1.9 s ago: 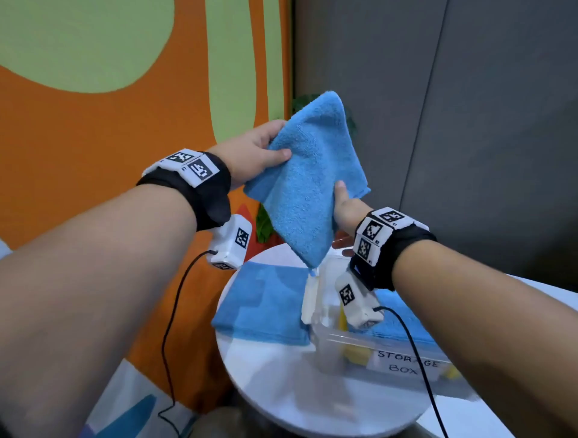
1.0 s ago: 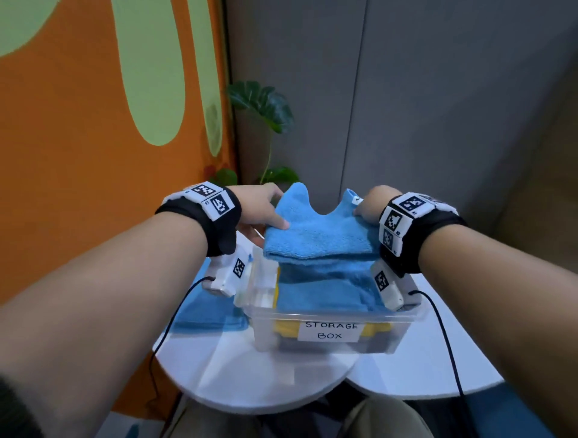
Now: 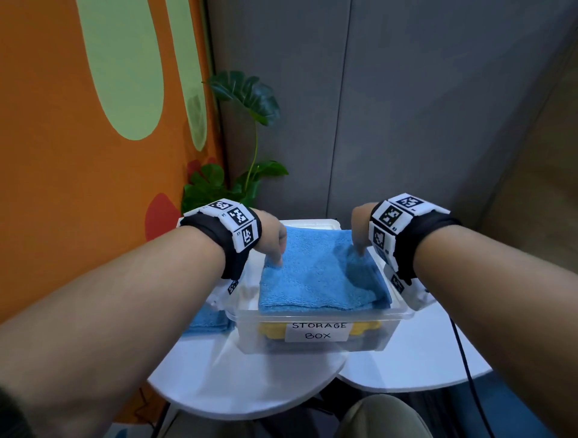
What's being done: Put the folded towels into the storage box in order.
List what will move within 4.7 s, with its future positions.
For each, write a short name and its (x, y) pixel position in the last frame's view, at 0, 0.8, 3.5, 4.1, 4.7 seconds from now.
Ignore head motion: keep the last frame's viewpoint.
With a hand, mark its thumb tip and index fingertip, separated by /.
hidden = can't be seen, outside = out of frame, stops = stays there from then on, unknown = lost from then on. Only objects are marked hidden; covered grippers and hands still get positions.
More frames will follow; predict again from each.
blue folded towel: (321, 270) (318, 276) (316, 292) stops
blue folded towel: (208, 321) (208, 321) (175, 218) (227, 160) (314, 244)
left hand: (286, 261)/(282, 249) (291, 305)/(301, 266) (166, 199)/(166, 188) (196, 149)/(194, 129) (271, 243)/(276, 235)
right hand: (360, 262)/(365, 245) (357, 308)/(350, 279) (226, 224)/(236, 232) (260, 161)/(258, 180) (354, 233)/(360, 233)

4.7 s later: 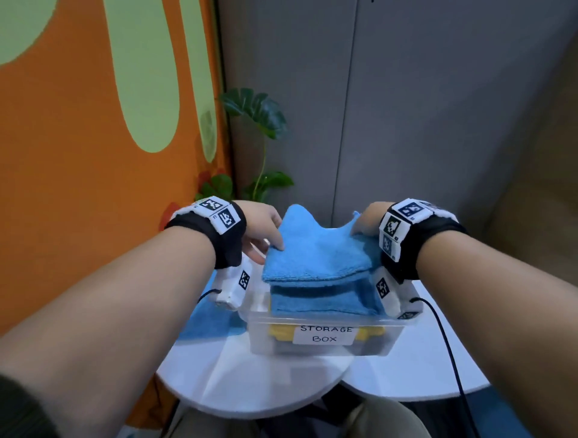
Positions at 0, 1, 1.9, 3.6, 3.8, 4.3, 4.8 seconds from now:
blue folded towel: (321, 250) (327, 273) (320, 278) (314, 291) stops
blue folded towel: (211, 318) (211, 318) (211, 318) (196, 286) (193, 243) (256, 170) (316, 226)
left hand: (281, 248)/(285, 241) (299, 291)/(309, 253) (289, 298)/(303, 267) (172, 267)/(166, 265) (184, 225)/(191, 216) (226, 153)/(244, 145) (278, 218)/(285, 216)
right hand: (358, 240)/(364, 240) (360, 296)/(352, 270) (349, 308)/(344, 277) (237, 257)/(241, 258) (235, 238)/(249, 245) (284, 174)/(290, 202) (349, 213)/(353, 215)

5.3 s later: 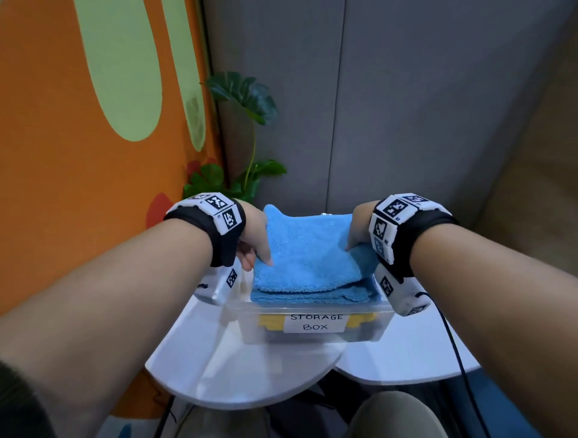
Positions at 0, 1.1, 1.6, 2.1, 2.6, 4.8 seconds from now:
blue folded towel: (312, 252) (313, 269) (312, 269) (311, 272) (312, 275) (237, 254)
left hand: (267, 265)/(261, 255) (283, 293)/(296, 253) (284, 289)/(297, 246) (283, 290)/(292, 252) (284, 300)/(295, 263) (220, 207)/(217, 206)
right hand: (347, 253)/(361, 246) (345, 290)/(340, 258) (342, 297)/(337, 241) (336, 266)/(334, 251) (341, 292)/(335, 259) (305, 244)/(305, 249)

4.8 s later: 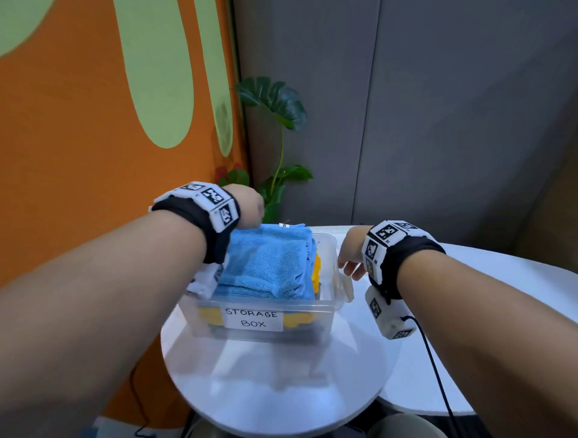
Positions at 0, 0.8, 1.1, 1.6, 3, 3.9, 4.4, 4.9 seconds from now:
white box lid with handle: (338, 234) (338, 234) (337, 238) (352, 225) (264, 159) (253, 225) (245, 263) (247, 268)
left hand: (254, 218)/(250, 217) (292, 266)/(279, 265) (292, 267)/(281, 266) (297, 265)/(279, 264) (189, 152)/(187, 141) (192, 238)/(190, 200) (180, 266)/(195, 255) (177, 265)/(189, 259)
right hand: (343, 260)/(343, 264) (353, 289)/(355, 283) (357, 292)/(356, 282) (377, 240)/(376, 231) (323, 157)/(362, 109) (318, 219)/(333, 230) (316, 258)/(322, 270) (316, 274)/(322, 279)

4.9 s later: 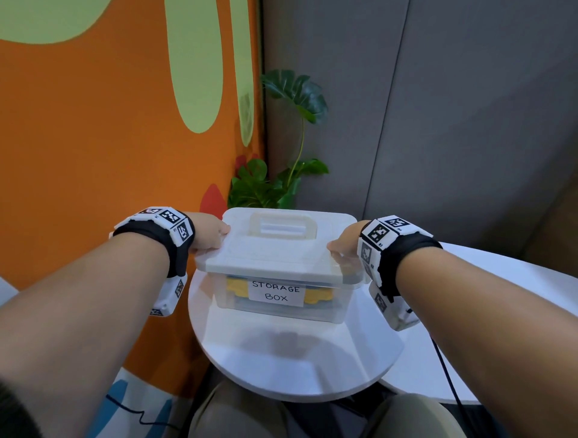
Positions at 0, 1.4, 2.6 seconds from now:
clear plastic storage box: (281, 288) (281, 289) (303, 275)
white box lid with handle: (282, 241) (282, 244) (302, 235)
left hand: (210, 240)/(218, 236) (221, 244)/(200, 256) (246, 234)/(226, 233)
right hand: (338, 256)/(345, 260) (336, 248)/(360, 261) (356, 238)/(367, 240)

